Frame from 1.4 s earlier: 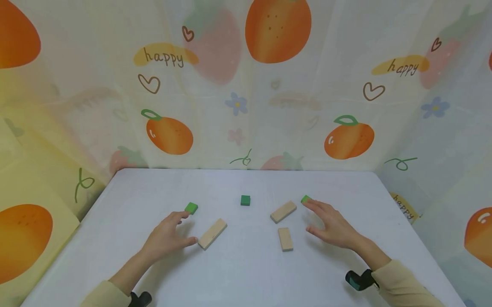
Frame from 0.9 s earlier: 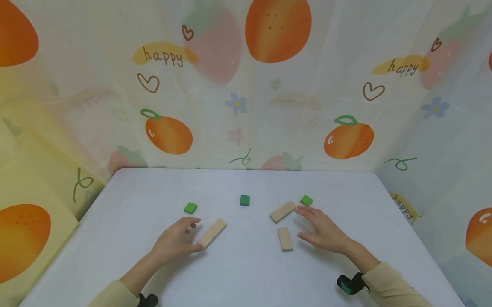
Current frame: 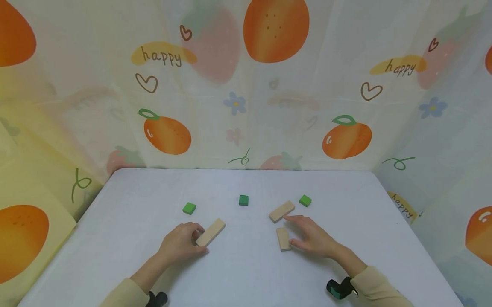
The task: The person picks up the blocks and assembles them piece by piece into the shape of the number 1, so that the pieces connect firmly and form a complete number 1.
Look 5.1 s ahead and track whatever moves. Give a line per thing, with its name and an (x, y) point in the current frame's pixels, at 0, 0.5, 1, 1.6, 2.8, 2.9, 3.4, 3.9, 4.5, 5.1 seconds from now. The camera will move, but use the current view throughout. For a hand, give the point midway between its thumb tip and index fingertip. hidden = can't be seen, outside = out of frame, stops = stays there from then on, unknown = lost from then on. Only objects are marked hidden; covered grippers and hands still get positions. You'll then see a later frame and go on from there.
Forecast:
long wooden block: (211, 233) (212, 232) (214, 232) (223, 238) (248, 260) (250, 262) (254, 264) stops
short wooden block: (284, 239) (284, 239) (283, 239) (283, 238) (282, 236) (282, 236) (276, 236) (269, 236) (260, 239) (256, 245)
left hand: (202, 241) (199, 239) (200, 238) (209, 242) (232, 260) (234, 262) (240, 265) stops
right hand: (283, 229) (280, 231) (280, 234) (278, 235) (276, 233) (275, 233) (270, 233) (262, 233) (253, 238) (249, 242)

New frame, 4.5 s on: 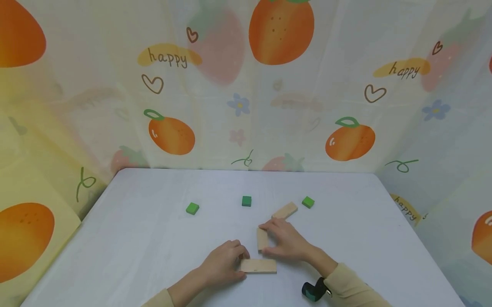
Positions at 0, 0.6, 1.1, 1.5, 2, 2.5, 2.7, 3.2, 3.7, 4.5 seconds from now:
right hand: (256, 238) (252, 243) (252, 244) (252, 245) (252, 244) (252, 242) (255, 235) (269, 218) (278, 210) (282, 211)

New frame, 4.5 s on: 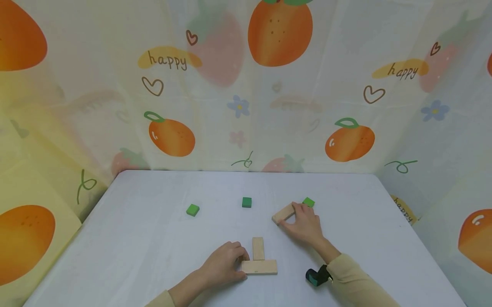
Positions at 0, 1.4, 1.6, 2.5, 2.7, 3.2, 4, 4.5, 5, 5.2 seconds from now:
long wooden block: (284, 213) (276, 213) (273, 213) (260, 219) (258, 220) stops
right hand: (282, 212) (272, 211) (268, 212) (254, 217) stops

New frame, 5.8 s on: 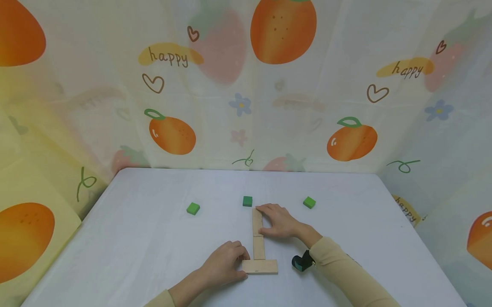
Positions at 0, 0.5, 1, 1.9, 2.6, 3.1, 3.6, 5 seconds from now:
light green square block: (309, 202) (309, 202) (309, 202) (309, 202) (309, 202) (310, 201) (309, 202) (300, 197)

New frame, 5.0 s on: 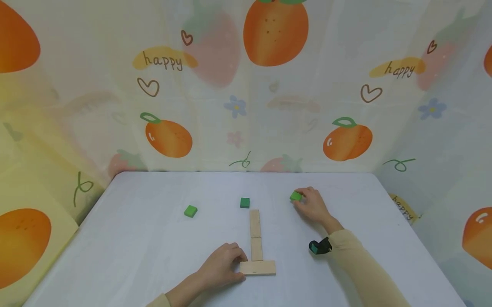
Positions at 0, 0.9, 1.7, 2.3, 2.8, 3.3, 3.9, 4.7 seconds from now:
light green square block: (296, 197) (277, 199) (266, 199) (261, 204) (259, 204) stops
right hand: (290, 196) (271, 199) (261, 199) (256, 202) (254, 203) (258, 202) (255, 201) (253, 201)

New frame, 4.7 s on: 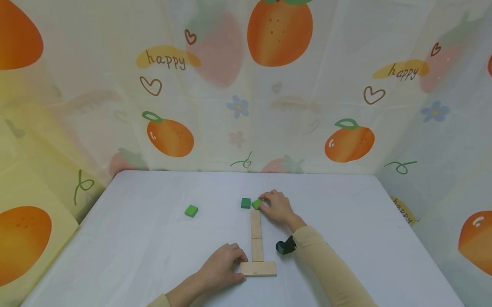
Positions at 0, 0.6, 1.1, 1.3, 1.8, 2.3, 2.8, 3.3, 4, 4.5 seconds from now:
left hand: (242, 270) (242, 270) (241, 270) (242, 270) (241, 270) (242, 270) (236, 256) (233, 223) (234, 205) (238, 201)

